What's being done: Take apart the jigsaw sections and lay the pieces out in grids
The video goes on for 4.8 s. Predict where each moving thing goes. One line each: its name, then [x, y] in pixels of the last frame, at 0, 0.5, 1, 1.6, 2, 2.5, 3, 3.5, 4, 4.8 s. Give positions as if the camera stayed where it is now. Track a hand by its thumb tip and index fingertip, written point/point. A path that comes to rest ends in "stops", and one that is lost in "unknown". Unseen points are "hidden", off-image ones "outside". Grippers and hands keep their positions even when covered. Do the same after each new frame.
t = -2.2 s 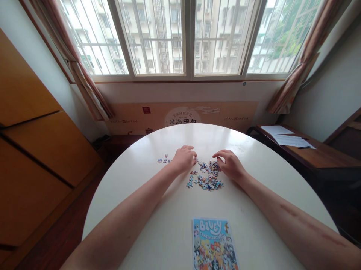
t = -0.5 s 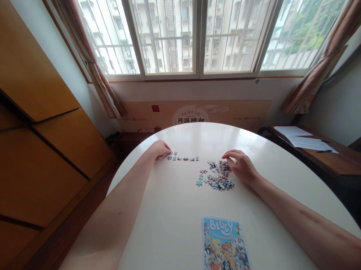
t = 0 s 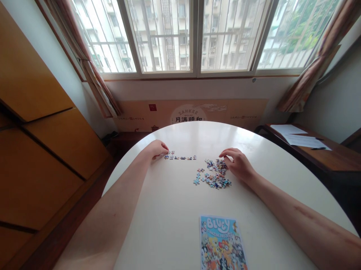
small jigsaw piece: hidden hidden [207, 161] [207, 160] [190, 137] [169, 147] stops
left hand: [170, 154]/[168, 153] [189, 147]/[192, 148] [203, 157]/[207, 157] [206, 163]/[207, 160] [189, 138]/[191, 137] [168, 147]/[169, 147] [169, 149]/[170, 147] [170, 143]/[170, 143] [202, 159]/[209, 160] [200, 161]/[212, 167]
right hand: [225, 157]/[220, 159] [222, 161]/[212, 159] [224, 160]/[215, 160] [226, 156]/[218, 157] [226, 156]/[219, 158] [226, 156]/[219, 158] [226, 156]/[219, 158] [226, 156]/[219, 157] [219, 162]/[214, 161] [219, 162]/[215, 162]

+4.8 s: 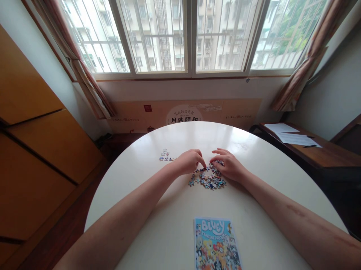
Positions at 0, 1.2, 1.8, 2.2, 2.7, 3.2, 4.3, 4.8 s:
small jigsaw piece: [205, 169] [210, 159] [173, 151] [171, 154] [170, 153] [172, 154] hidden [172, 154]
left hand: [195, 162]/[207, 168] [207, 160]/[211, 159] [172, 152]/[175, 150] [171, 152]/[173, 150] [169, 151]/[171, 150] [172, 153]/[173, 153] [184, 149]/[184, 150] [162, 126]/[163, 128]
right hand: [214, 163]/[210, 163] [212, 159]/[211, 159] [222, 156]/[216, 154] [222, 157]/[215, 157] [221, 157]/[215, 158] [220, 158]/[214, 159] [216, 162]/[213, 162] [209, 167]/[211, 168]

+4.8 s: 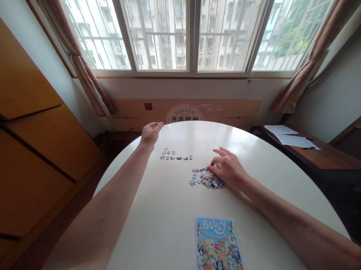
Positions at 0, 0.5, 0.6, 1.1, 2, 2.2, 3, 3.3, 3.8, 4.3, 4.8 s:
small jigsaw piece: hidden [212, 164] [212, 164] [213, 154] [160, 137] [161, 143] [165, 145] stops
right hand: [211, 167]/[212, 167] [213, 166]/[211, 165] [213, 165]/[211, 164] [215, 153]/[213, 153] [227, 149]/[224, 147] [227, 151]/[224, 149] [224, 154]/[220, 152] [223, 155]/[218, 154] [223, 154]/[219, 153] [227, 152]/[223, 151] [219, 163]/[216, 162]

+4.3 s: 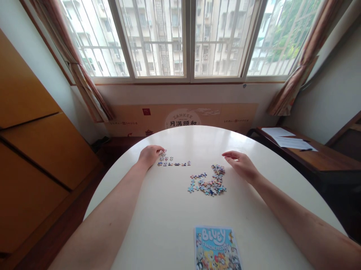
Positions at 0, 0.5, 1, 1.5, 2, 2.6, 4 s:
light blue jigsaw piece: hidden hidden hidden hidden hidden [218, 163] [190, 158]
left hand: [159, 150]/[164, 151] [154, 147]/[160, 147] [154, 149]/[160, 148] stops
right hand: [226, 158]/[222, 156] [218, 169]/[215, 167] [227, 166]/[219, 164] [229, 164]/[221, 163] [229, 163]/[223, 164] [229, 164]/[218, 163] [192, 157]/[189, 158]

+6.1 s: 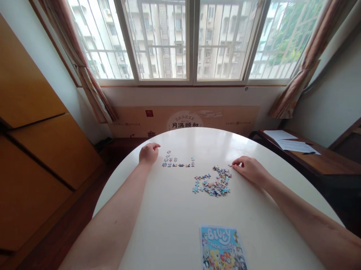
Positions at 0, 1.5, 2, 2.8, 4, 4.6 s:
small jigsaw piece: hidden [228, 182] [230, 179] [211, 167] [181, 159] [181, 160]
right hand: [234, 165]/[232, 167] [233, 185]/[230, 184] [234, 178]/[233, 182] [210, 167]/[210, 168] [179, 159]/[182, 158] [189, 150]/[189, 151]

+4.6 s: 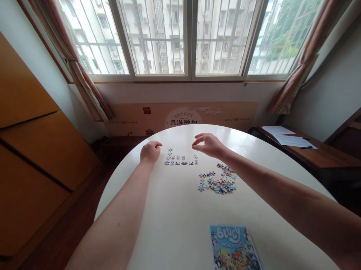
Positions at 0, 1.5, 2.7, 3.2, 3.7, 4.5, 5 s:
right hand: [193, 147]/[193, 148] [222, 188]/[221, 186] [229, 179]/[221, 181] [237, 184]/[230, 182] [235, 182]/[232, 182] [231, 180]/[227, 181] [228, 178]/[226, 180]

